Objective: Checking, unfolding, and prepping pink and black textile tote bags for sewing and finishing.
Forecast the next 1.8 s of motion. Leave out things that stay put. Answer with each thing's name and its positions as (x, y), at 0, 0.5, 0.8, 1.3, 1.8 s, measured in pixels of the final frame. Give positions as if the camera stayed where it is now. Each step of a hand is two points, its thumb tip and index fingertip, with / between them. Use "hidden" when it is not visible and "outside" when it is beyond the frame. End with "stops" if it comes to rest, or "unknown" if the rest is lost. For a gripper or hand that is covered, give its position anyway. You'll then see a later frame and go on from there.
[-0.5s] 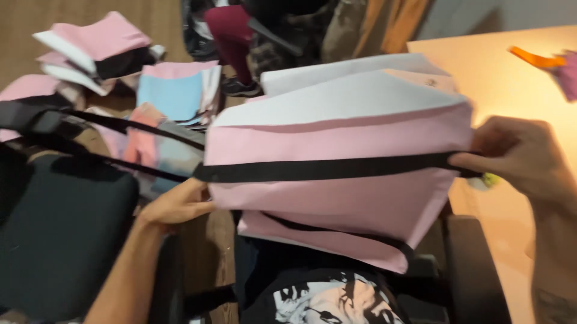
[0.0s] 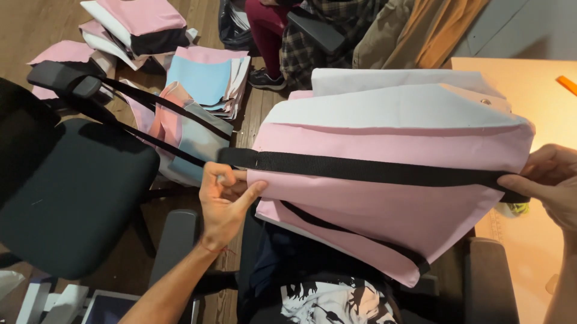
left hand: (261, 184)/(233, 184) (267, 187)/(262, 150) (264, 181)/(262, 156) (262, 179)/(258, 146) (270, 159)/(251, 102)

